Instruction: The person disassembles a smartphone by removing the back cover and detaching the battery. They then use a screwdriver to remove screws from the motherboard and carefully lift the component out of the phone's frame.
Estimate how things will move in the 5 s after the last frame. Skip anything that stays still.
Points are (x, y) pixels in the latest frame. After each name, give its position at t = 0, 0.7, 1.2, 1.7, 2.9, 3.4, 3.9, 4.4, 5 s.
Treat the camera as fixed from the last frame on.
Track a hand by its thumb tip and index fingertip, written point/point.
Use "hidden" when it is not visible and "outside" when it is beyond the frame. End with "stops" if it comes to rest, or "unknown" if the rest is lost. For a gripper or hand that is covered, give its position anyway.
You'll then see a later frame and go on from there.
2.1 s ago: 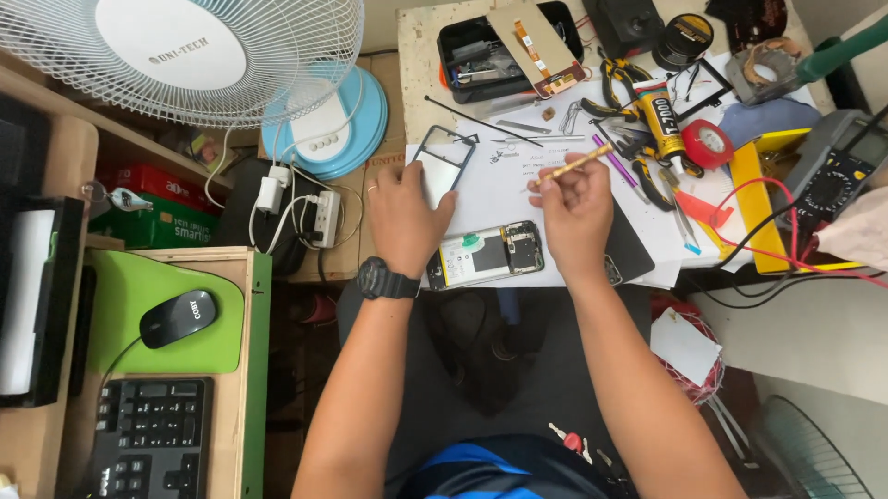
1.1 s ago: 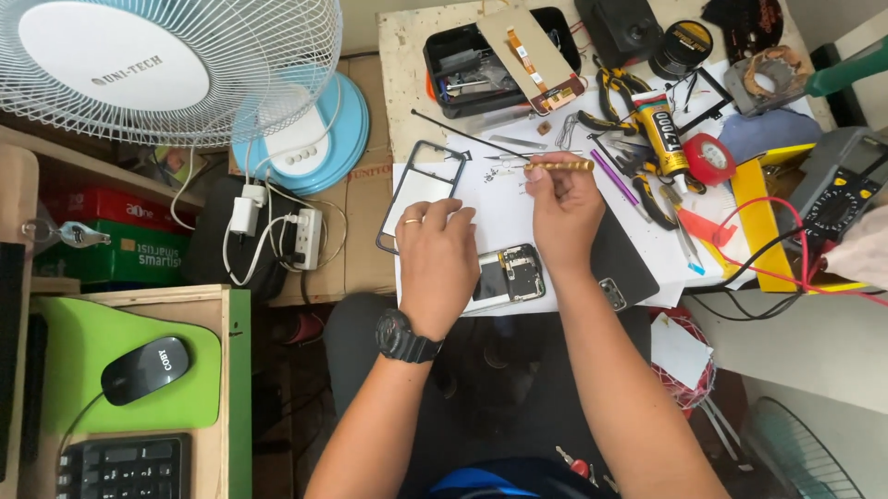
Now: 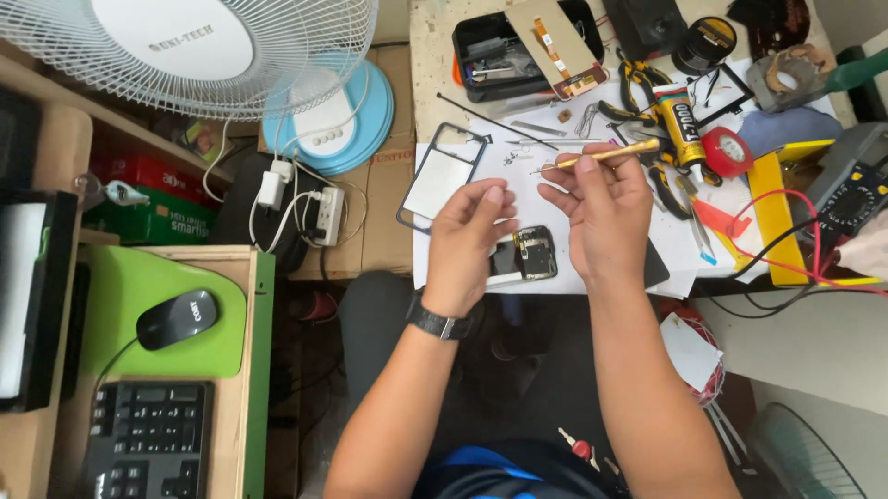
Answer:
gold precision screwdriver: (608, 154) (618, 179) (620, 178) (598, 188) (598, 188) (612, 184) (617, 183) (622, 185) (584, 189)
left hand: (497, 191)/(503, 183) (522, 197)/(538, 198) (528, 196)/(540, 197) (518, 206)/(526, 209) (517, 194)/(531, 207) (498, 199)/(531, 208) (526, 198)/(535, 203) (515, 200)/(512, 198) (498, 206)/(508, 202)
right hand: (584, 158)/(589, 148) (594, 183)/(597, 174) (594, 184)/(599, 173) (569, 198)/(578, 188) (574, 196)/(579, 185) (583, 192)/(589, 182) (587, 191)/(593, 180) (595, 194)/(603, 184) (552, 203)/(567, 189)

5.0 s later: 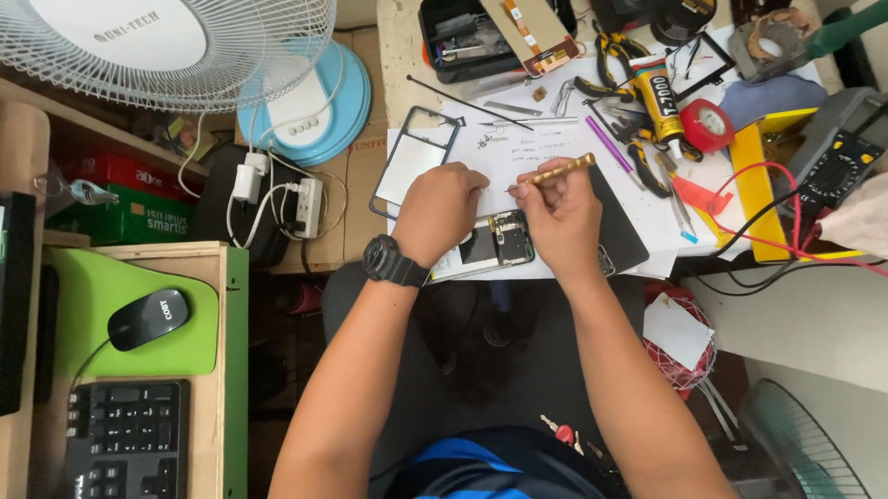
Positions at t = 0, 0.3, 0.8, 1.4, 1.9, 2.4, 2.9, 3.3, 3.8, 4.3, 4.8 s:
gold precision screwdriver: (558, 171) (539, 166) (516, 172) (549, 146) (567, 143) (588, 160) (576, 192) (573, 198) (560, 221) (556, 218) (565, 218)
left hand: (473, 191)/(482, 186) (466, 178)/(471, 176) (421, 240)/(418, 274) (434, 221)/(438, 236) (495, 166)/(500, 170) (484, 180)/(497, 185) (498, 191)/(511, 201) (498, 191)/(509, 204) stops
right hand: (526, 186)/(540, 172) (515, 182)/(523, 168) (498, 185)/(502, 176) (521, 162)/(530, 148) (542, 150)/(550, 141) (554, 168)/(567, 155) (533, 200)/(552, 185) (532, 205)/(547, 191) (527, 216)/(540, 208) stops

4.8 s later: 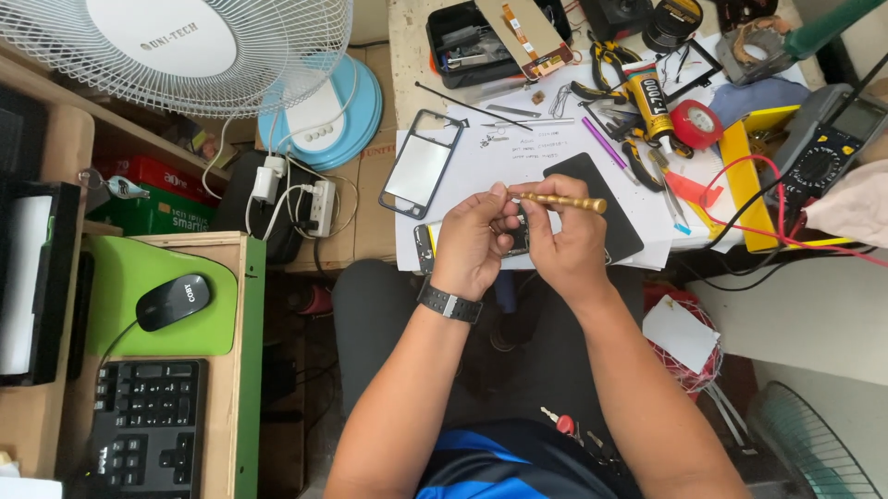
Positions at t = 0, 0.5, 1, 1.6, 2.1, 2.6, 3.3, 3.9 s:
gold precision screwdriver: (561, 201) (569, 192) (585, 178) (591, 179) (581, 184) (576, 191) (576, 171) (617, 153)
left hand: (500, 186)/(507, 199) (501, 188)/(509, 201) (506, 188)/(515, 200) (510, 185)/(519, 200) (508, 186)/(515, 197) (506, 185)/(512, 194) (468, 177)/(473, 185) (476, 154)/(480, 146)
right hand: (530, 198)/(540, 192) (538, 193)/(547, 188) (553, 183)/(564, 174) (552, 183)/(565, 176) (543, 188)/(553, 179) (539, 191)/(548, 184) (542, 177)/(551, 170) (580, 155)/(591, 149)

